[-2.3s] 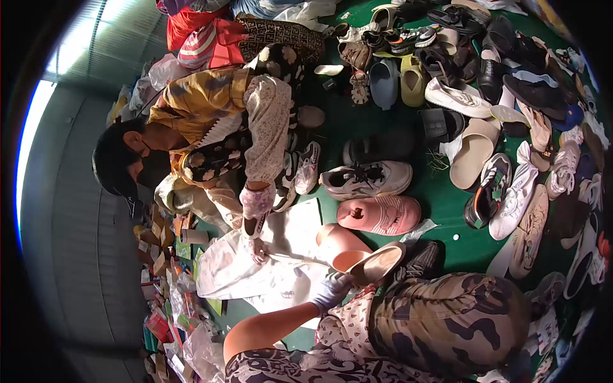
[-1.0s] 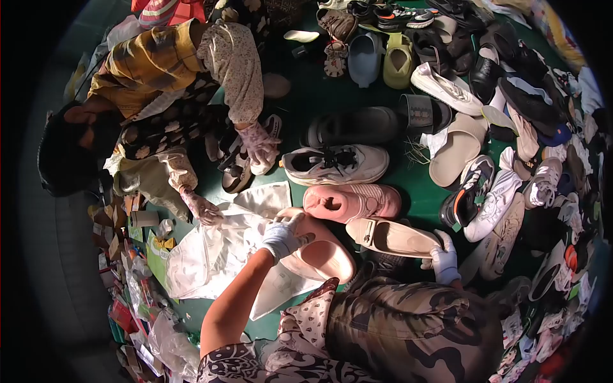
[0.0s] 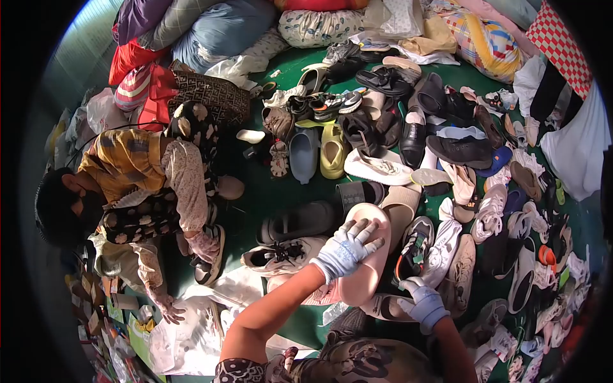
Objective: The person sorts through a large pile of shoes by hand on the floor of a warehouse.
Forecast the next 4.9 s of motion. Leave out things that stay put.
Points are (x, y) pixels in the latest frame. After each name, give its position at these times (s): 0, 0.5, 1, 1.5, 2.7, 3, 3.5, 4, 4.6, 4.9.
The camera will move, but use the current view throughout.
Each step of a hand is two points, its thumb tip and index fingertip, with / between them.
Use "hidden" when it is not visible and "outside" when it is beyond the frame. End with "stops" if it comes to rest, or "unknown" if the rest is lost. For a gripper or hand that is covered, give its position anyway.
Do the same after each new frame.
beige flat loafer: (388, 307) (382, 304) (377, 307) (407, 306) (414, 311) (402, 301) hidden hidden hidden (444, 294)
pale pink slipper: (362, 254) (373, 262) stops
left hand: (360, 259)/(382, 238) (292, 216)/(286, 205) (345, 247)/(340, 240) (345, 217)/(329, 202) (353, 214)/(339, 211) (356, 191)/(339, 181) (356, 196)/(346, 186) (356, 196)/(346, 185) (349, 204)/(337, 197) (355, 199)/(344, 188)
right hand: (400, 301)/(403, 284) (403, 303)/(412, 283) (404, 298)/(410, 280) (404, 296)/(410, 279) (401, 294)/(407, 277) (409, 301)/(411, 285) (422, 179)/(424, 174) (403, 163)/(430, 148) (323, 171)/(335, 156) (331, 173)/(341, 161)

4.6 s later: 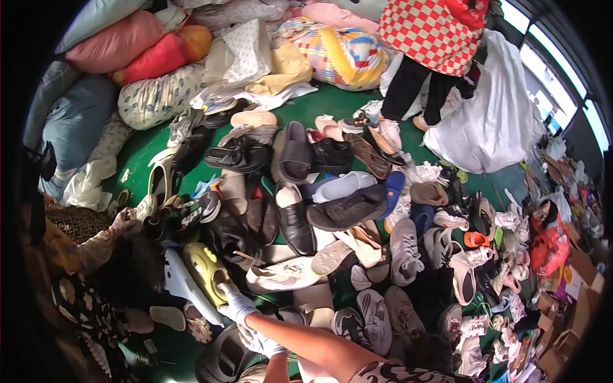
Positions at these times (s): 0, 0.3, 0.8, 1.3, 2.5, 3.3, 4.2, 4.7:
yellow-green cartoon clog: (208, 273) (220, 282) (414, 214) (435, 161) (290, 279) (305, 285) (356, 381) (407, 363)
left hand: (261, 323)/(245, 320) (265, 322)/(247, 317) (265, 321)/(251, 315) (265, 321)/(250, 315) (266, 321)/(249, 316) (265, 320)/(250, 315) (266, 319)/(252, 314) (279, 338)/(262, 328)
right hand: (218, 307)/(220, 283) (227, 310)/(228, 288) (407, 248)/(414, 234) (433, 191)/(438, 176) (316, 310)/(313, 297) (320, 318)/(315, 312) outside (430, 371)/(428, 369)

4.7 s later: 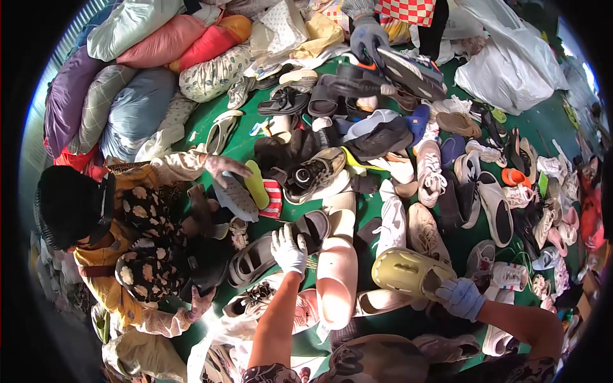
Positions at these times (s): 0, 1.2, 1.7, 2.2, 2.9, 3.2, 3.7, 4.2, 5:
yellow-green cartoon clog: (412, 274) (468, 267) (500, 221) (497, 225) (493, 230) stops
black and beige dial sneaker: (316, 175) (330, 187) (381, 218) (382, 227) stops
left hand: (300, 237)/(287, 226) (307, 211)/(305, 213) (363, 250)/(358, 250) (379, 270)/(371, 263) stops
right hand: (443, 301)/(439, 296) (474, 293)/(478, 281) (507, 265)/(513, 257) (484, 264)/(491, 250) (464, 257)/(459, 247) (455, 262)/(452, 259) (455, 284)/(453, 279) (454, 289)/(452, 281) (452, 294)/(449, 289)

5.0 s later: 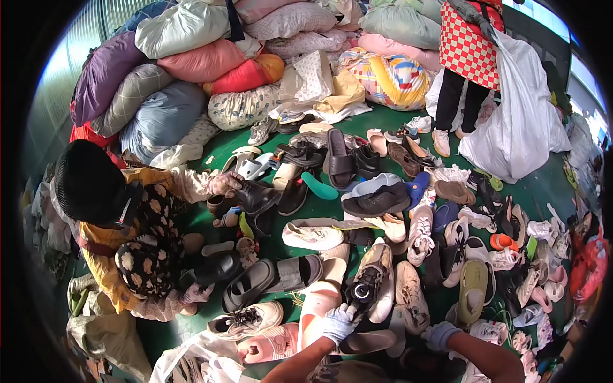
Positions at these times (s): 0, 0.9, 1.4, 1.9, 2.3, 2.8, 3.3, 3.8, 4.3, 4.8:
black and beige dial sneaker: (370, 278) (364, 277) (358, 280) (338, 214) (315, 184) (323, 204) stops
white slip-on shoe: (313, 234) (313, 234) (313, 234) (313, 234) (313, 234) (313, 234) (314, 235) (312, 234) (316, 247) (349, 227)
left hand: (360, 316)/(355, 305) (361, 316)/(355, 307) (362, 315)/(356, 308) (348, 251)/(342, 243) (332, 203)/(321, 194) (367, 287)/(362, 270) (325, 241)/(310, 229) (306, 241)/(288, 232) (310, 263)/(297, 252) (338, 243)/(334, 230)
right hand: (427, 343)/(425, 339) (424, 353)/(421, 349) (424, 354)/(421, 351) (428, 361)/(426, 356) (428, 364)/(428, 359) (423, 362)/(426, 355) (427, 366)/(425, 359) outside/(418, 377) outside/(467, 374) outside/(481, 373)

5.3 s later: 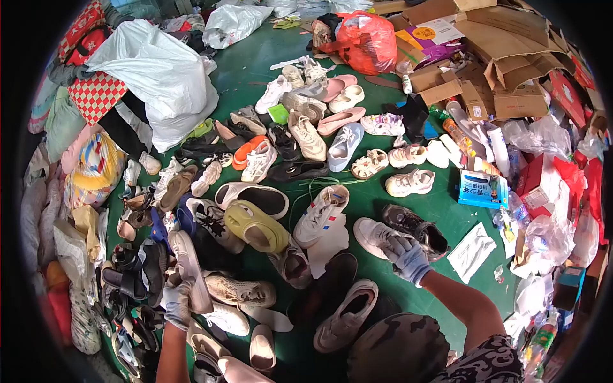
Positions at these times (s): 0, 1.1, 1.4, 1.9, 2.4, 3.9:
white slip-on shoe: (189, 270) (353, 209) stops
white lace-up sneaker: (381, 239) (422, 231) stops
grey chunky sneaker: (346, 315) (344, 318) (351, 309) (363, 285) (410, 201) hidden
left hand: (190, 279)/(185, 271) (304, 297)/(306, 283) (305, 349)/(301, 337) outside/(282, 379) outside (249, 378)/(225, 381)
right hand: (395, 270)/(385, 248) (366, 308)/(351, 287) (357, 279)/(349, 277) (373, 250)/(365, 251) (388, 184)/(385, 188) (332, 266)/(328, 259)

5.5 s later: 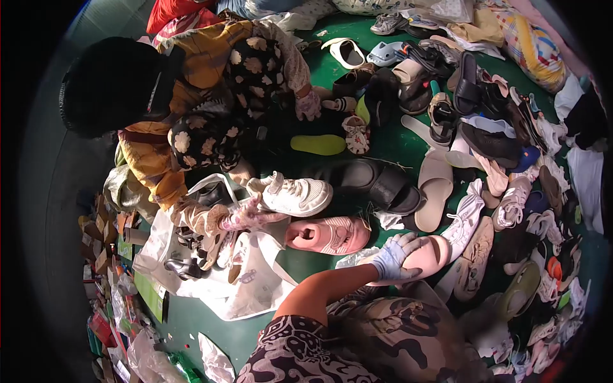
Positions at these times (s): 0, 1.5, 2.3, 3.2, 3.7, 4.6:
pale pink slipper: (417, 259) (412, 260) hidden (405, 249) stops
small beige child's sandal: (356, 134) (356, 134) hidden outside outside (456, 322)
small beige child's sandal: (503, 375) (503, 375) (503, 375) (503, 375) (503, 375) (399, 338)
left hand: (415, 272)/(423, 239) (416, 271)/(422, 244) (437, 264)/(433, 245) (446, 263)/(433, 252) (450, 258)/(433, 254) (459, 351)/(480, 313)
right hand: outside/(490, 380) (483, 266)/(494, 255) (429, 285)/(439, 265) outside outside/(503, 381) (455, 340)/(460, 331)

